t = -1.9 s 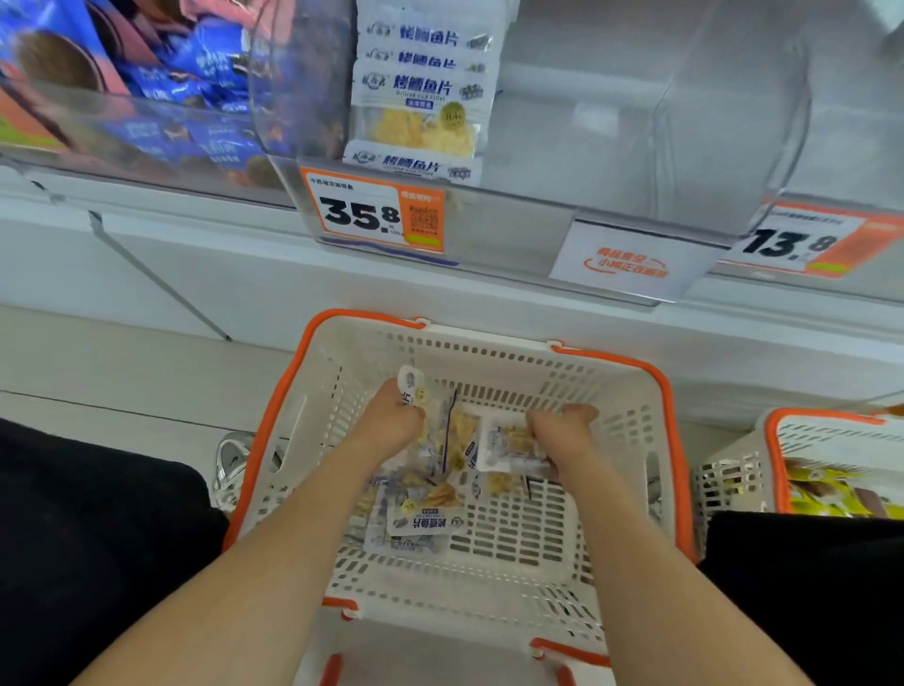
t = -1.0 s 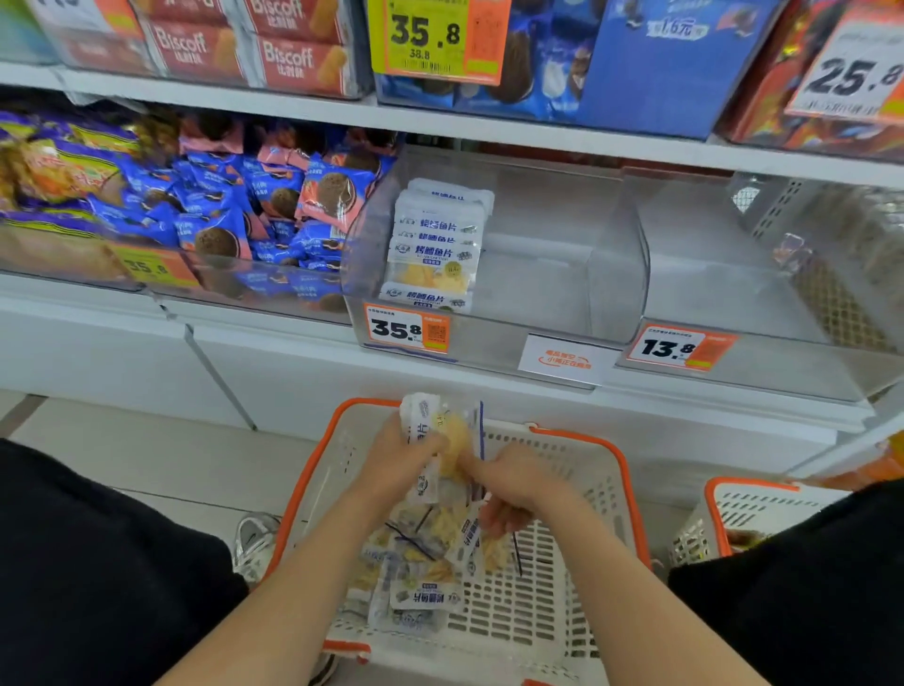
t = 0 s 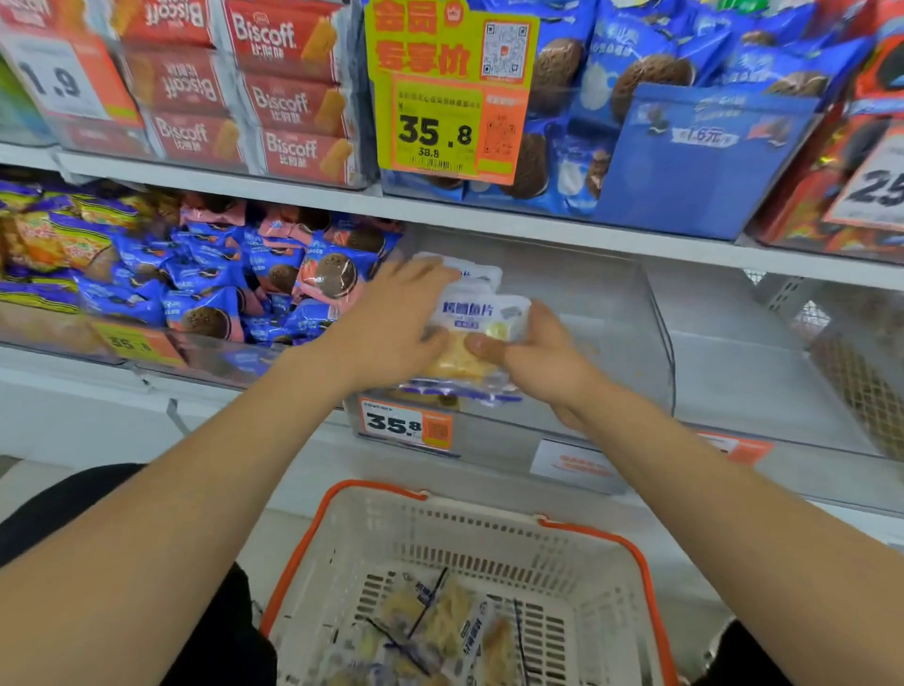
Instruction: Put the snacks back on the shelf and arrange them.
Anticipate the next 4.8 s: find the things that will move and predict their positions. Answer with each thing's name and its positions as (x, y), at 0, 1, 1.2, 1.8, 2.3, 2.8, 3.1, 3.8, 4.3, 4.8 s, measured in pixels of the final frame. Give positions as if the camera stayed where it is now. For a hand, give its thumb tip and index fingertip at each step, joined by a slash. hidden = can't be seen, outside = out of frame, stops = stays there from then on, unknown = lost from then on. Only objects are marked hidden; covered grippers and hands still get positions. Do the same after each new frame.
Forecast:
bunch of white cod fillet packets: (470, 344) (452, 334) (453, 333) (451, 335) (458, 343) (433, 378) stops
bunch of white cod fillet packets: hidden hidden hidden hidden hidden hidden (462, 650) (461, 621) (449, 618) (447, 637)
row of white cod fillet packets: (463, 276) (451, 278) (454, 278) (452, 284) stops
left hand: (443, 331)/(450, 279) (435, 358)/(435, 262) (432, 354)/(433, 262) (438, 353)/(436, 270) (434, 354)/(451, 277) (453, 352)/(466, 330) (448, 591)/(448, 583) (425, 639)/(453, 603) (424, 634)/(425, 597) (442, 598)/(439, 614)
right hand: (472, 344)/(480, 319) (424, 368)/(459, 284) (441, 365)/(468, 272) (439, 355)/(484, 263) (444, 366)/(473, 333) (506, 354)/(498, 353) (502, 597)/(500, 594) (503, 652)/(533, 604) (504, 628)/(512, 606) (470, 626)/(474, 566)

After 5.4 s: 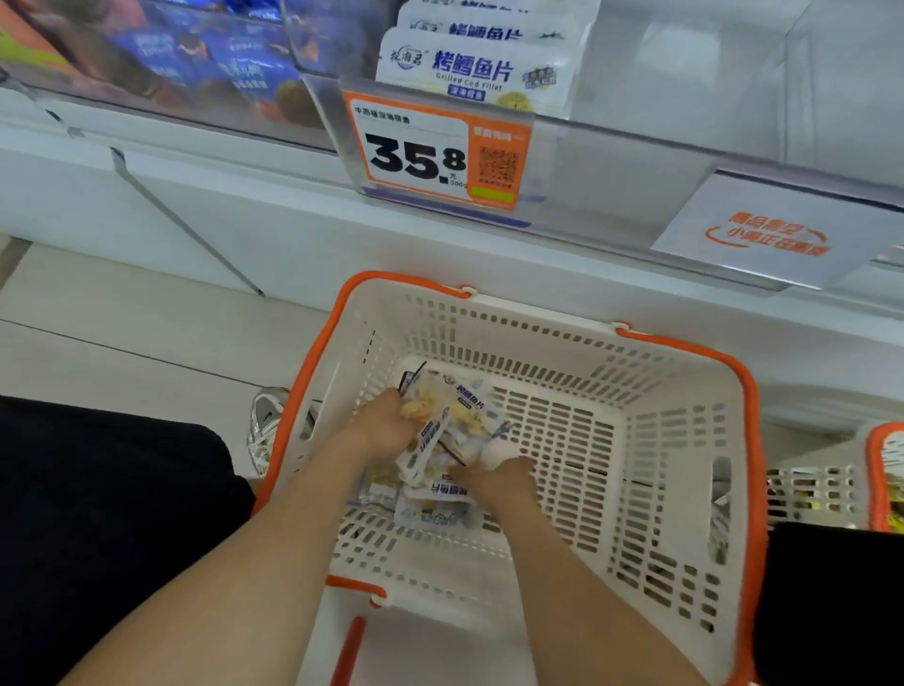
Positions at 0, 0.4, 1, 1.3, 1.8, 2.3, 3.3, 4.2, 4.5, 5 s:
bunch of white cod fillet packets: (441, 414) (446, 410) (511, 410) (508, 418) outside outside (490, 70) (466, 70) stops
bunch of white cod fillet packets: hidden hidden hidden hidden hidden hidden hidden (474, 507) (474, 507) (472, 481)
left hand: (423, 417)/(411, 403) (437, 408)/(437, 397) (506, 368)/(502, 386) (505, 416)/(510, 369) outside (491, 98)/(513, 4) outside (530, 375)/(534, 373) (481, 418)/(482, 402) (473, 474)/(436, 427)
right hand: (454, 467)/(521, 469) (546, 439)/(551, 444) (540, 376)/(566, 357) (576, 390)/(615, 414) outside outside (531, 89)/outside (603, 445)/(575, 419) (587, 432)/(574, 411) (523, 500)/(579, 444)

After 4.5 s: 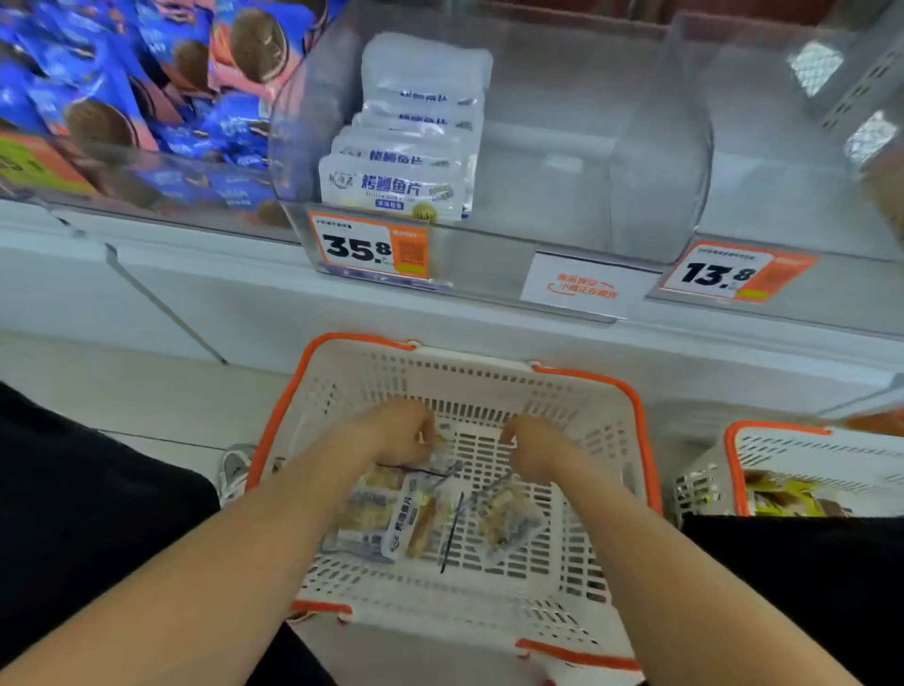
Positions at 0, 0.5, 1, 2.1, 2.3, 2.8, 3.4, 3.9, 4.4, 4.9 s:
bunch of white cod fillet packets: (424, 521) (427, 519) (426, 466) (389, 448) (425, 460) (425, 455) (473, 132) (462, 203) (426, 209) (405, 213)
left hand: (427, 450)/(428, 438) (429, 513)/(393, 473) (428, 478)/(419, 450) (384, 442)/(375, 422) (393, 446)/(406, 429) (452, 444)/(441, 415) (442, 28)/outside (384, 213)/(400, 187) (433, 184)/(448, 157) (373, 200)/(426, 162)
right hand: (517, 455)/(507, 440) (475, 532)/(520, 475) (507, 498)/(513, 494) (462, 455)/(462, 454) (452, 465)/(458, 465) (444, 458)/(438, 400) (519, 158)/(526, 133) (491, 231)/(498, 204) (443, 223)/(490, 157) (429, 205)/(441, 234)

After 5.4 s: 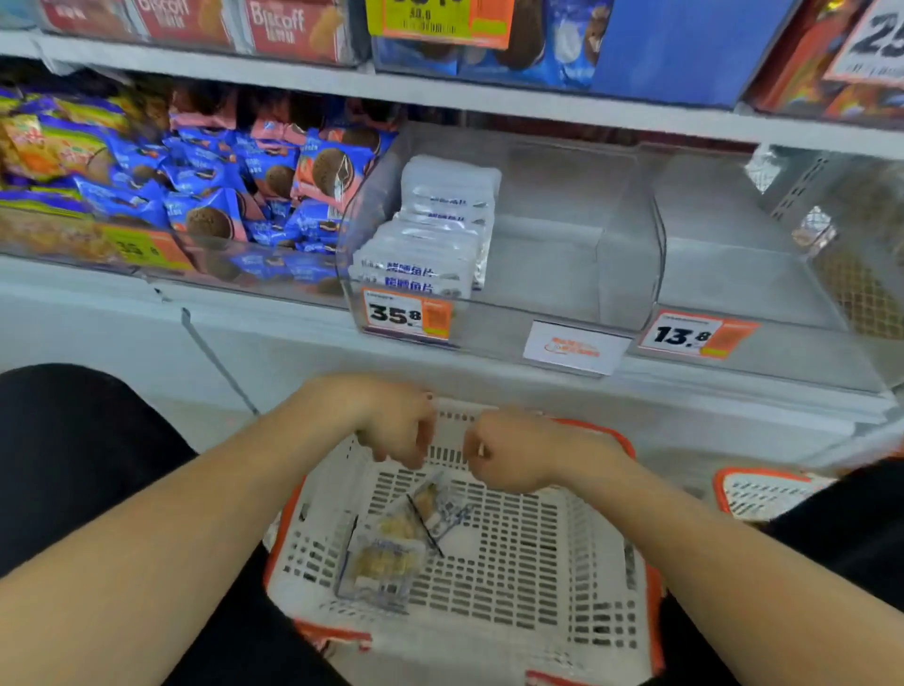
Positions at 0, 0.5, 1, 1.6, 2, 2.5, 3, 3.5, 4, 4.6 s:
bunch of white cod fillet packets: (400, 540) (400, 540) (415, 527) (441, 511) (455, 508) (464, 490) (453, 485) (488, 480) (466, 478) (422, 452)
left hand: (424, 463)/(424, 450) (399, 541)/(401, 490) (392, 554)/(393, 521) (439, 484)/(446, 486) (440, 489)/(425, 501) (419, 467)/(425, 484) (427, 446)/(426, 466) (426, 452)/(447, 424) (445, 428)/(457, 432) (412, 408)/(441, 436)
right hand: (484, 458)/(491, 473) (497, 526)/(497, 516) (433, 507)/(447, 484) (457, 504)/(457, 495) (485, 485)/(498, 491) (500, 486)/(506, 474) (484, 468)/(471, 446) (520, 455)/(525, 449) (487, 478)/(480, 478) (434, 497)/(432, 454)

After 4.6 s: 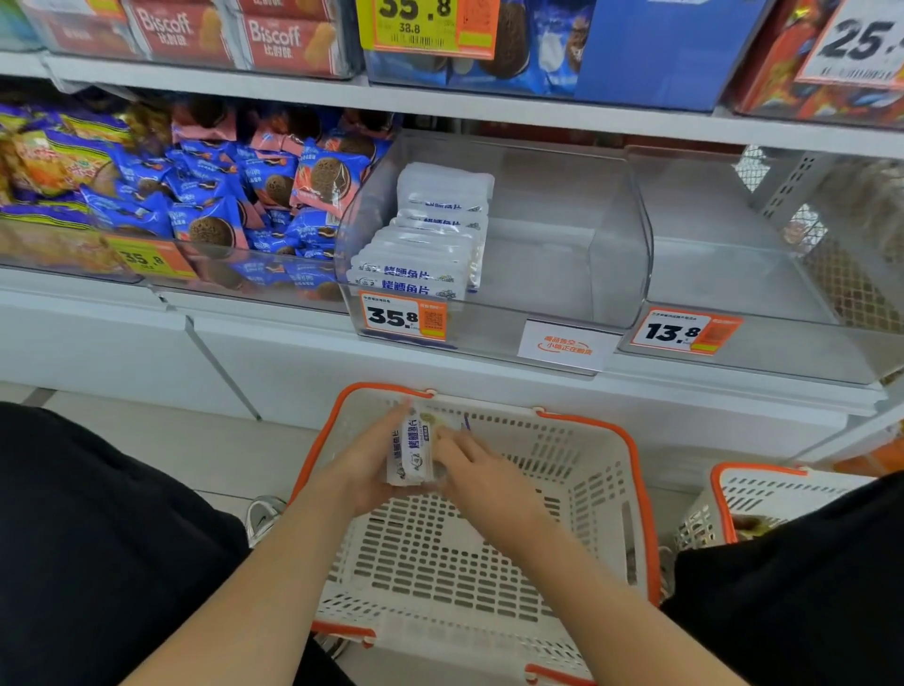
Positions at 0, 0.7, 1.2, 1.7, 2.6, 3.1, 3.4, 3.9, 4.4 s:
bunch of white cod fillet packets: (421, 447) (426, 420) (529, 224) (524, 190) (467, 237) (467, 247) (461, 231) (464, 226) hidden
row of white cod fillet packets: (439, 209) (439, 209) (439, 209) (433, 229) (432, 245) (430, 255) (427, 259) stops
left hand: (411, 406)/(440, 433) (433, 408)/(452, 369) (407, 208)/(429, 200) (448, 240)/(431, 242) (442, 232)/(430, 212) (435, 269)/(448, 204) (428, 270)/(431, 207) (460, 259)/(455, 193) (448, 210)/(451, 163)
right hand: (434, 491)/(432, 450) (439, 427)/(467, 328) (531, 221)/(568, 195) (517, 204)/(565, 168) (487, 197)/(471, 204) (467, 301)/(460, 251) (458, 270)/(474, 226) (448, 176)/(456, 202) (497, 218)/(479, 227)

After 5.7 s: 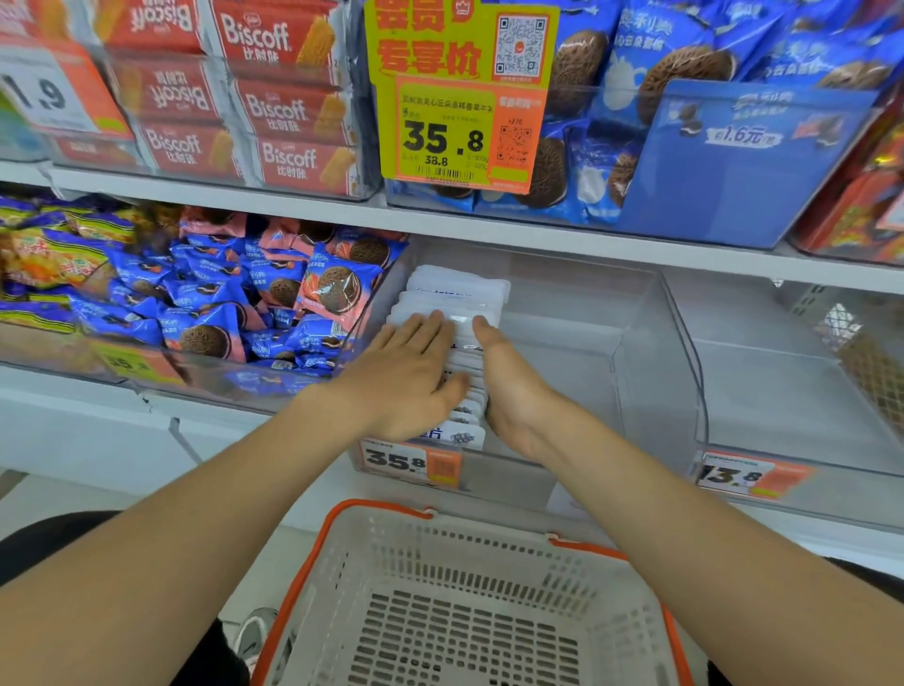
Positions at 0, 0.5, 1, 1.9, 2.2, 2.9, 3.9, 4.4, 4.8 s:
left hand: (463, 373)/(447, 318) (464, 366)/(446, 319) (465, 356)/(444, 298) (463, 411)/(431, 344) (461, 404)/(435, 336) (488, 427)/(461, 337) (490, 317)/(474, 275) (481, 322)/(455, 280) (488, 328)/(464, 282)
right hand: (469, 318)/(445, 329) (474, 316)/(487, 273) (473, 316)/(479, 283) (453, 344)/(468, 331) (476, 369)/(461, 360) (511, 452)/(540, 468) (510, 334)/(519, 312) (500, 321)/(494, 322) (510, 315)/(485, 334)

